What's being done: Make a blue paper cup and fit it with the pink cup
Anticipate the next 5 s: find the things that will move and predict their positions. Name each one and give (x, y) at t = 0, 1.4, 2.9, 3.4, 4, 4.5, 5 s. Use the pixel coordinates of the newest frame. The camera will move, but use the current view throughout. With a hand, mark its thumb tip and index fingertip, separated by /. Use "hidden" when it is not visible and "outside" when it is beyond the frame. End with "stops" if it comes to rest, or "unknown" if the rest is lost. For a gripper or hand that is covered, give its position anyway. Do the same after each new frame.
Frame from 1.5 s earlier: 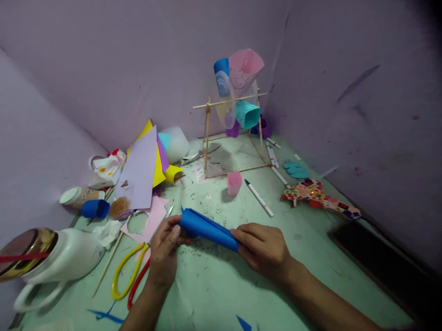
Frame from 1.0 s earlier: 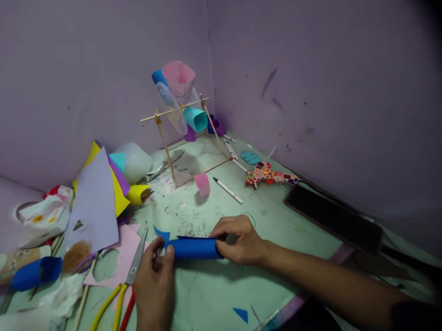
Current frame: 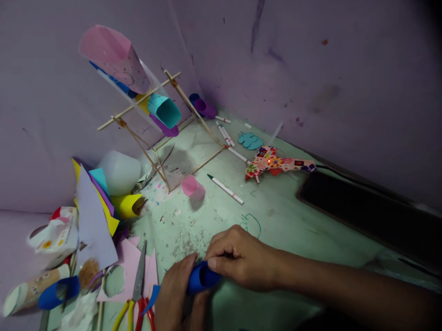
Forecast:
rolled blue paper cone: (199, 279) (202, 292) (204, 320) (197, 324) (228, 277) (243, 287) (198, 244)
left hand: (200, 282)/(194, 263) (148, 327)/(166, 286) unknown
right hand: (212, 266)/(215, 280) (219, 257)/(216, 262) (229, 283)/(221, 298) (234, 298)/(222, 311) (224, 272)/(236, 282) (224, 274)/(245, 279) (219, 259)/(222, 262)

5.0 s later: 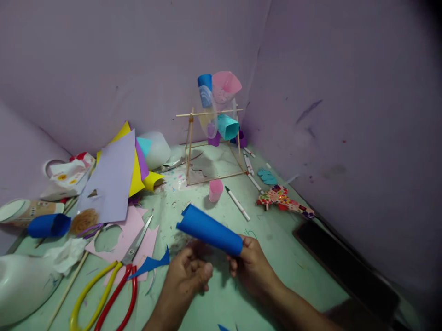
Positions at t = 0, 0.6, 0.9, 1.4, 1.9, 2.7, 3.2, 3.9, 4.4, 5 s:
rolled blue paper cone: (210, 232) (185, 246) (186, 243) (192, 243) (188, 243) (203, 287) (211, 273) (212, 265) (213, 253) (208, 272)
left hand: (212, 261)/(209, 247) (192, 258)/(191, 264) (189, 254)/(191, 242) (193, 253)/(197, 248) (194, 257)/(197, 237) (180, 268)/(183, 247) (215, 288)/(215, 255) (215, 276)/(215, 260) (168, 241)/(173, 224) (172, 274)/(190, 272)
right hand: (226, 250)/(226, 254) (209, 260)/(213, 277) (209, 258)/(204, 268) (217, 252)/(215, 262) (211, 263)/(208, 268) (239, 271)/(227, 274) (233, 264)/(222, 263) (230, 256)/(219, 254) (247, 245)/(234, 244) (228, 260)/(224, 261)

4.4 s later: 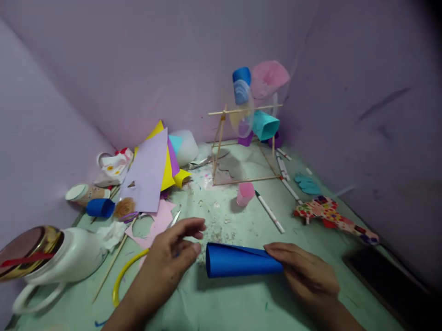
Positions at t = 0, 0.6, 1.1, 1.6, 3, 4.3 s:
rolled blue paper cone: (243, 261) (239, 282) (237, 285) (233, 281) (236, 282) (244, 268)
left hand: (200, 242)/(203, 224) (203, 276)/(220, 278) (204, 274)/(195, 290) (204, 259)/(189, 273) (212, 259)/(215, 276) (195, 244)/(216, 261)
right hand: (284, 261)/(268, 257) (261, 273)/(255, 273) (258, 283)/(257, 285) (255, 283)/(255, 286) (265, 273)/(268, 277) (267, 272)/(278, 276)

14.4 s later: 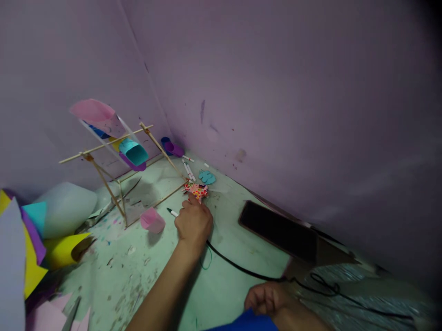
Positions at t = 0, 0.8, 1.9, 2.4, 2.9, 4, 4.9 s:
rolled blue paper cone: (243, 324) outside outside outside (136, 314) outside outside
left hand: (202, 203)/(191, 194) outside outside/(146, 324) outside/(144, 326) outside outside outside
right hand: outside/(252, 323) (170, 302)/(155, 309) (167, 313)/outside (168, 314)/(151, 328) (155, 301)/(163, 288) (163, 314)/(152, 287) outside/(157, 307)

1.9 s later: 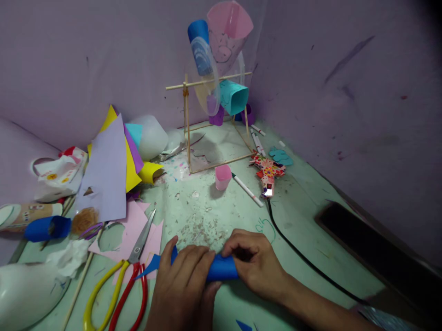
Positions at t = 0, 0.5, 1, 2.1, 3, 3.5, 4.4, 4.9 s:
rolled blue paper cone: (214, 268) (214, 266) (209, 244) (216, 262) (212, 264) (211, 283) (221, 309) (219, 311)
left hand: (214, 274)/(217, 256) (212, 272)/(215, 256) (151, 260)/(137, 236) (190, 275)/(199, 250) (195, 283)/(195, 254) (204, 293)/(201, 262) (216, 318)/(210, 293) (212, 323)/(218, 300)
right hand: (233, 257)/(222, 264) (233, 258)/(219, 261) (229, 244)/(234, 237) (262, 264)/(242, 234) (232, 278)/(234, 250) (206, 295)/(203, 265) (213, 317)/(200, 287) (212, 323)/(197, 293)

